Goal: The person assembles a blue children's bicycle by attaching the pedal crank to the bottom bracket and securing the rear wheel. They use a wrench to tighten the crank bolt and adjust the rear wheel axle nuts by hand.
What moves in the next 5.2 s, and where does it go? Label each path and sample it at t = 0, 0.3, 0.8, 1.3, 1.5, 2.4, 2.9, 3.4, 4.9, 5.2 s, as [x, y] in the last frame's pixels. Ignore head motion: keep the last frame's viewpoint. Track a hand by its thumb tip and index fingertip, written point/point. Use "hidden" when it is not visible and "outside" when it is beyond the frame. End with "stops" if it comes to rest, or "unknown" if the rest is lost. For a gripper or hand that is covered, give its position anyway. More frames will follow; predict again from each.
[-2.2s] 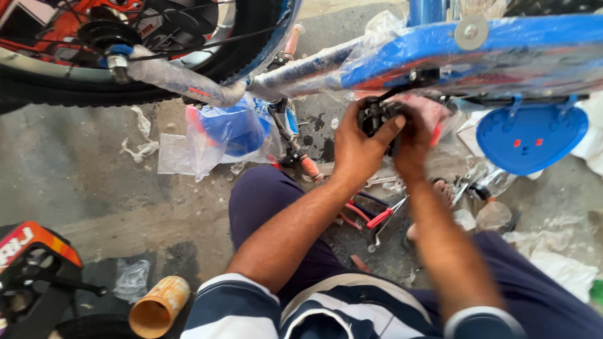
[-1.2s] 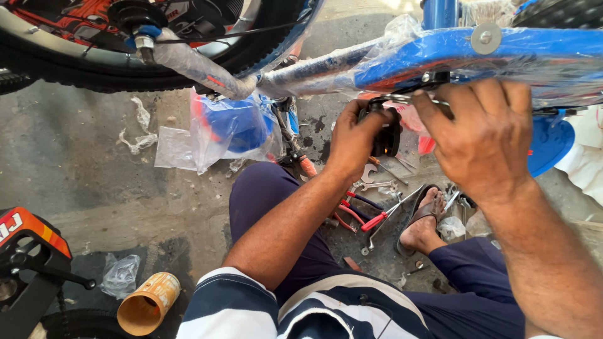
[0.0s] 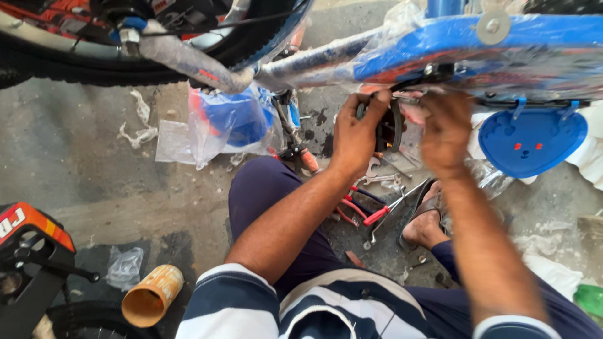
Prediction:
flat multi-hole spanner: [411, 95] [417, 114] [425, 138] [435, 128] [430, 104] [392, 102] [385, 172] [341, 214] hidden hidden
silver open-end wrench: [381, 178] [381, 178] [381, 178] [381, 178] [381, 178] [381, 178] [381, 178] [381, 178] [359, 190] [369, 180]
black pedal with crank arm: [386, 124] [389, 124] [398, 130] [378, 122] [380, 126] [379, 125] [390, 132] hidden [355, 138] [365, 140]
left hand: [386, 97]/[383, 102] [406, 117]/[380, 105] [394, 105]/[400, 108] [379, 109]/[378, 93] [386, 119]/[382, 90] [394, 104]/[373, 98] [378, 117]/[383, 110] [361, 104]/[360, 114] [359, 121]/[358, 115] [370, 124]/[369, 114]
right hand: [427, 113]/[418, 99] [395, 122]/[398, 111] [431, 133]/[424, 129] [440, 147]/[444, 131] [460, 117]/[451, 101] [397, 116]/[402, 99] [386, 165]/[385, 160] [347, 225]/[347, 217] [367, 184]/[369, 180] [368, 183]/[371, 173]

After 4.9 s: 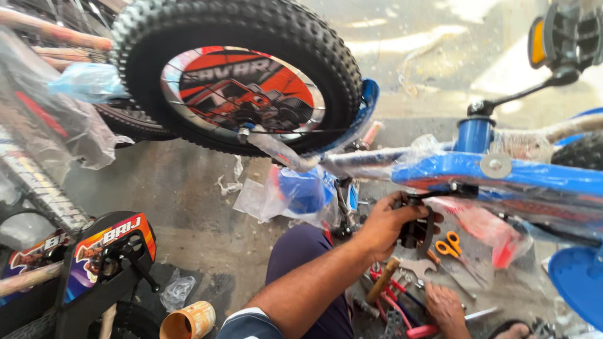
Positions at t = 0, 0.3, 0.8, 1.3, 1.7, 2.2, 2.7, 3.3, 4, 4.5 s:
silver open-end wrench: [421, 284] [433, 275] [472, 211] [428, 204] [456, 210] [486, 214] [462, 206] [483, 206] [455, 242] [465, 210]
black pedal with crank arm: [417, 226] [428, 230] [429, 220] [431, 221] [431, 224] [431, 224] [432, 223] [431, 221] [426, 221] [432, 221]
left hand: [422, 212]/[422, 206] [433, 216]/[433, 207] [439, 218]/[429, 203] stops
right hand: [431, 279]/[435, 276] [432, 278]/[437, 268] [510, 236]/[495, 221] [443, 214]/[449, 210] [478, 227]/[469, 211] [492, 214]/[534, 211] [459, 202]/[481, 203] [484, 206]/[523, 199] [466, 268]/[453, 250] [500, 222]/[489, 217]

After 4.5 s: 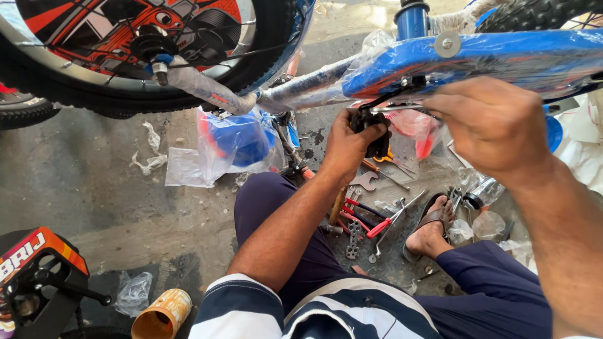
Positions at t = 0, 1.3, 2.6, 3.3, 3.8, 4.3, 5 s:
flat multi-hole spanner: [353, 240] hidden [346, 231] [391, 173] [378, 108] hidden hidden
silver open-end wrench: [405, 107] hidden [352, 194] hidden hidden hidden hidden
black pedal with crank arm: [373, 132] [364, 139] hidden [378, 139] [374, 135] [373, 136] [387, 144]
left hand: [383, 127]/[370, 116] [364, 133]/[359, 134] unknown
right hand: [441, 106]/[432, 103] [387, 135]/[388, 130] [345, 240]/[358, 226] [387, 175]/[390, 167] [402, 114]/[393, 101] [378, 116]/[380, 110] [324, 165]/[325, 156]

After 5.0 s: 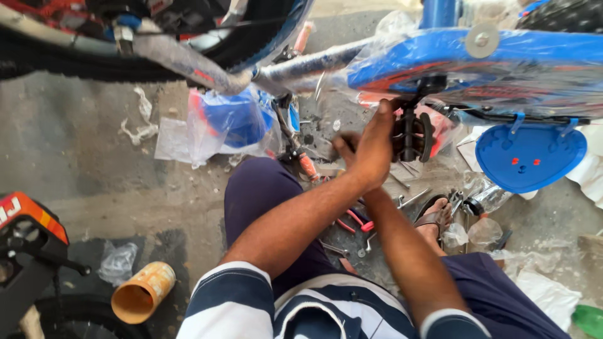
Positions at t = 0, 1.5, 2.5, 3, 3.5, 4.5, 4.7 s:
black pedal with crank arm: [411, 134] [372, 125] [418, 131] [397, 139] [422, 85] [383, 134] [383, 134]
left hand: [389, 103]/[403, 98] [388, 125]/[379, 118] [432, 117]/[421, 109] [450, 114]/[445, 107] [416, 107]/[418, 94] [381, 90]/[385, 81] [383, 91]/[391, 87]
right hand: [338, 150]/[339, 140] [574, 160]/[581, 160] outside outside outside [513, 164]/[573, 147] [502, 167]/[560, 144]

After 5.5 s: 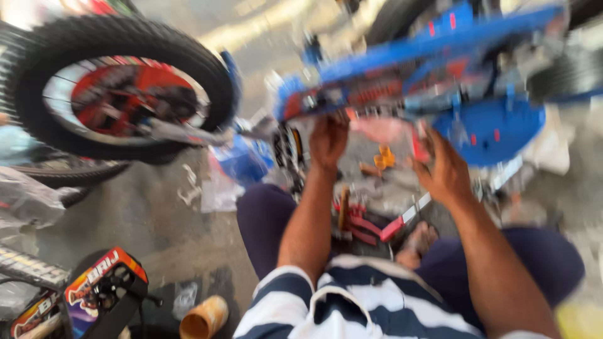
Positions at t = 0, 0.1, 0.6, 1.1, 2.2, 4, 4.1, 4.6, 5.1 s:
blue children's bicycle: [334, 92] [334, 92] [334, 92] [334, 92] [334, 92] [352, 71] [342, 71] [347, 87] [391, 50]
red-handled screwdriver: [401, 221] [401, 221] [406, 218] hidden outside hidden [495, 113] [360, 187] [360, 187]
left hand: [319, 116]/[327, 116] [321, 116]/[329, 117] [362, 167]/[357, 162] [383, 183]/[383, 167] [342, 33]/[335, 22] [327, 66]/[303, 36] [250, 43]/[222, 37] [167, 18]/[129, 38] [253, 7]/outside
right hand: [408, 161]/[427, 127] [409, 167]/[422, 136] [406, 207]/[405, 201] [388, 189]/[388, 187] outside unknown

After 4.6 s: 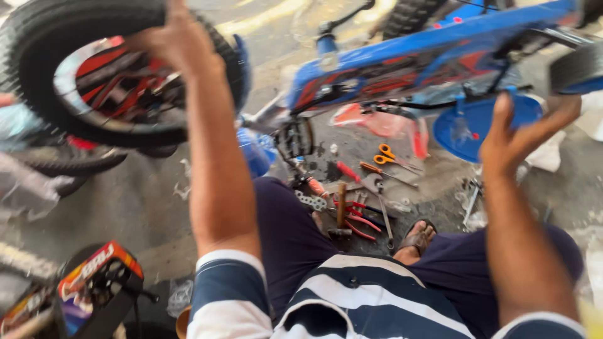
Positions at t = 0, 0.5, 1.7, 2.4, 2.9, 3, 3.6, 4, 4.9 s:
blue children's bicycle: [353, 77] [399, 42] [392, 47] [328, 102] [344, 114] [340, 116] [335, 122] stops
black knobby rear wheel: [452, 14] hidden [476, 29] [360, 92] [342, 104] [337, 108] [321, 118] [324, 116] [328, 115]
left hand: outside/[129, 17] outside [373, 67]/[375, 34] [228, 119]/[235, 103] [335, 159]/[331, 126] [355, 193]/[348, 159] [344, 199]/[329, 179] [352, 205]/[339, 186] [358, 214]/[335, 180]
right hand: [494, 112]/[546, 102] [525, 107]/[545, 96] [471, 141]/[474, 128] [398, 182]/[388, 165] [360, 135]/[363, 132] [355, 135]/[363, 135] [347, 139]/[362, 144] stops

